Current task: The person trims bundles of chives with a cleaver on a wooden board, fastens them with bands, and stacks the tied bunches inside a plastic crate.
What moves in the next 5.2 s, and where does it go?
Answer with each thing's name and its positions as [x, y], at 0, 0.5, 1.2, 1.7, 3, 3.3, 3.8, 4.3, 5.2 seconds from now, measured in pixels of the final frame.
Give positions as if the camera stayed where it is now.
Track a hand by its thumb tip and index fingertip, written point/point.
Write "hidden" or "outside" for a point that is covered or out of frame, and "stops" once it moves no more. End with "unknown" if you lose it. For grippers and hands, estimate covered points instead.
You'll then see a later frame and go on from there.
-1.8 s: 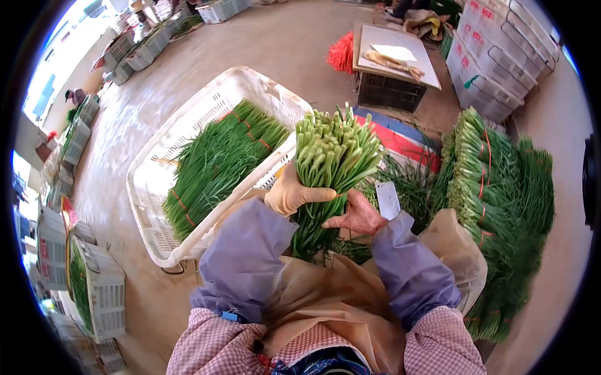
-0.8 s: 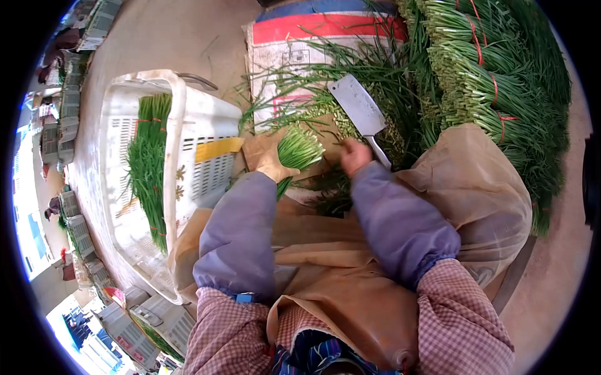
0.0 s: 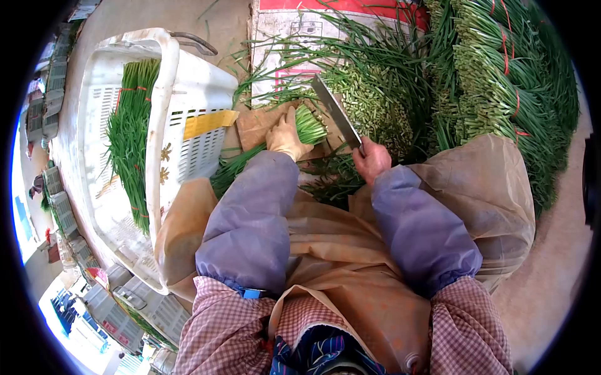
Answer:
bundle of green chives with a red band: [274, 145] [278, 142] [275, 139] [288, 139] [256, 289] [252, 193] [181, 266] [253, 229] [257, 260]
steel cleaver: [340, 116] [333, 120] [313, 107] [344, 112] hidden [353, 145] stops
left hand: [310, 146]/[290, 107] [309, 141]/[293, 110] [310, 142]/[292, 112] [297, 157]/[278, 116] [197, 366]/[266, 284] [158, 351]/[165, 279] [157, 286]/[124, 193] [207, 323]/[183, 223] outside/[224, 285]
right hand: [357, 148]/[363, 148] [352, 147]/[358, 148] [329, 135]/[336, 138] [354, 141]/[359, 142] [314, 297]/[283, 242] [341, 198]/[328, 169] [421, 152]/[429, 113] [304, 248]/[318, 180] [330, 262]/[311, 215]

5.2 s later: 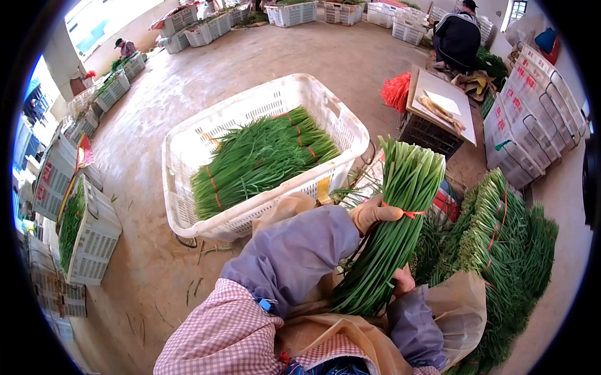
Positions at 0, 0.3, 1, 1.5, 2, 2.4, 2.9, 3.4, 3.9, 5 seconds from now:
bundle of green chives with a red band: [393, 228] [394, 231] [393, 227] [358, 216] [363, 205] [372, 202] [390, 222] [391, 233] [393, 233] [408, 240]
left hand: [400, 215]/[419, 205] [394, 209]/[420, 206] [385, 220]/[409, 190] [382, 205]/[379, 166] [381, 184]/[368, 149] [391, 189]/[384, 163] [411, 216]/[408, 184] [396, 228]/[410, 196] [396, 213]/[418, 216] [415, 235]/[423, 214]
right hand: [386, 272]/[384, 250] [389, 276]/[386, 251] [382, 267]/[379, 255] [375, 253]/[374, 245] [386, 256]/[385, 250] [395, 248]/[411, 223] [383, 253]/[409, 220] [390, 263]/[393, 244] [397, 265]/[405, 234] [449, 220]/[457, 211]

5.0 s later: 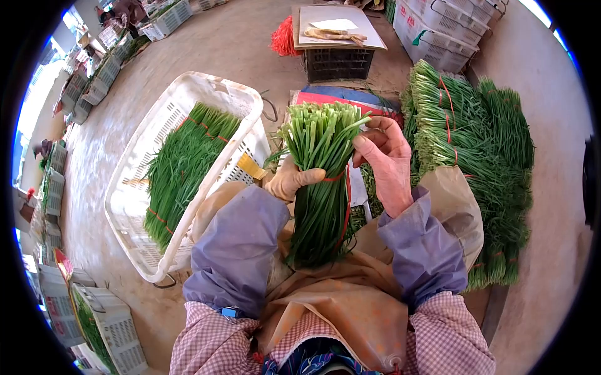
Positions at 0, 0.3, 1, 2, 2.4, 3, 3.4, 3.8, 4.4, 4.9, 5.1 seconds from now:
bundle of green chives with a red band: [322, 183] [324, 184] [320, 180] [319, 192] [297, 190] [307, 195] [313, 202] [300, 175] [309, 169] [246, 153] [248, 148]
left hand: [323, 175]/[333, 145] [327, 175]/[332, 147] [328, 170]/[326, 145] [336, 180]/[326, 139] [316, 185]/[305, 133] [330, 193]/[330, 141] [333, 195]/[334, 142] [295, 147]/[281, 123] [294, 135]/[300, 113] [196, 128]/[222, 115] [202, 126]/[221, 116]
right hand: [357, 139]/[366, 124] [357, 144]/[358, 141] [357, 160]/[360, 147] [373, 148]/[371, 134] [352, 140]/[349, 132] [371, 142]/[370, 135] [375, 137]/[373, 131] [319, 189]/[331, 144] [344, 178]/[344, 164] [346, 185]/[340, 176] [376, 160]/[375, 156]

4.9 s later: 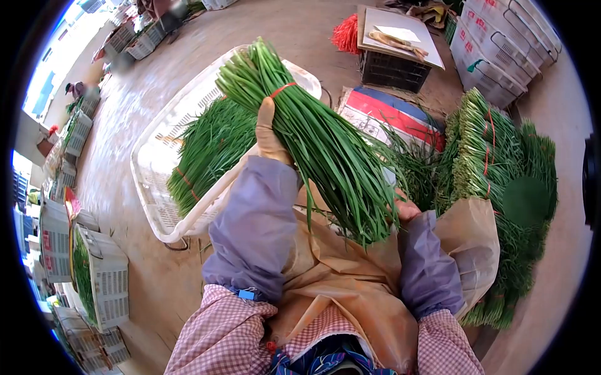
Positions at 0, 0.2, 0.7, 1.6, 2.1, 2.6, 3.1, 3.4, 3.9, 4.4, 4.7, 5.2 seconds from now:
bundle of green chives with a red band: [308, 136] [310, 132] [310, 130] [320, 138] [297, 138] [300, 136] [302, 133] [305, 137] [306, 130] [299, 131] [297, 134] [335, 130]
left hand: [263, 98]/[290, 93] [269, 98]/[288, 93] [302, 104]/[300, 94] [315, 108]/[320, 106] [264, 98]/[270, 93] [269, 99]/[275, 95] [289, 102]/[291, 98] [305, 106]/[289, 96] [313, 111]/[295, 108] [288, 110]/[287, 98] [298, 131]/[294, 100] [337, 156]/[316, 111]
right hand: [384, 192]/[380, 182] [418, 175]/[418, 170] [340, 170]/[338, 168] [342, 179]/[358, 135] [428, 168]/[423, 167] [355, 179]/[355, 183] [341, 160]/[339, 159] [342, 153]/[339, 155] [308, 174]/[338, 127] [308, 166]/[328, 130] [298, 186]/[322, 141] [374, 139]/[374, 127]

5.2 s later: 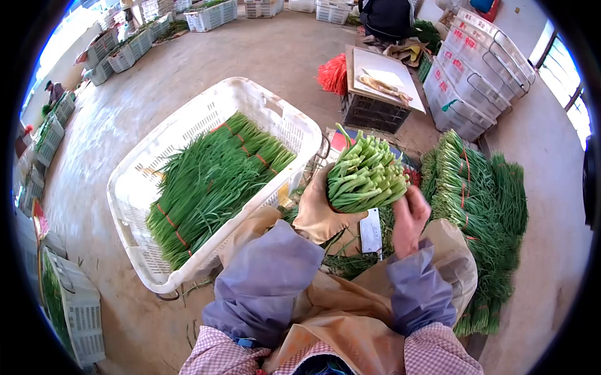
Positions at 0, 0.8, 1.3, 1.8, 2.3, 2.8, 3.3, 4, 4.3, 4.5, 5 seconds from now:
bundle of green chives with a red band: [362, 187] [314, 225] [309, 231] [313, 235] [314, 237] [338, 214] [347, 213] [283, 147] [216, 107] [168, 126] [172, 181]
steel cleaver: [371, 233] [371, 233] [368, 233] [361, 222] [341, 227] [365, 223] [361, 228] [361, 228] [361, 228] [361, 228] hidden
left hand: [365, 212]/[340, 166] [339, 238]/[346, 206] [334, 240]/[337, 210] [331, 240]/[335, 231] [329, 238]/[328, 228] [355, 214]/[344, 189] [364, 202]/[359, 164] [227, 153]/[215, 127] [161, 189]/[156, 194] [167, 186]/[165, 195] [176, 190]/[171, 195]
right hand: [394, 195]/[393, 183] [375, 205]/[372, 205] [376, 253]/[383, 242] [370, 237]/[370, 236] [351, 243]/[354, 243] [372, 234]/[382, 221] [345, 242]/[354, 202] [282, 181]/[293, 135] [233, 121]/[221, 81] [185, 126]/[164, 106] [174, 185]/[156, 175]

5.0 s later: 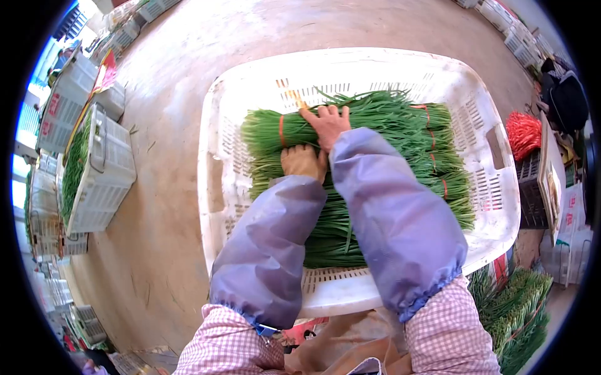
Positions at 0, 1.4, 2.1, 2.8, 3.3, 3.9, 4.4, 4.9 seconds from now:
bundle of green chives with a red band: [317, 127] [336, 124] stops
left hand: [321, 148]/[309, 147] [340, 123]/[347, 104] stops
right hand: [320, 136]/[303, 108] [418, 103]/[413, 108] [420, 103]/[418, 105] [410, 100]/[408, 101] [384, 114]/[385, 121] [397, 104]/[396, 106] [383, 116]/[387, 116] [538, 182]/[539, 177]

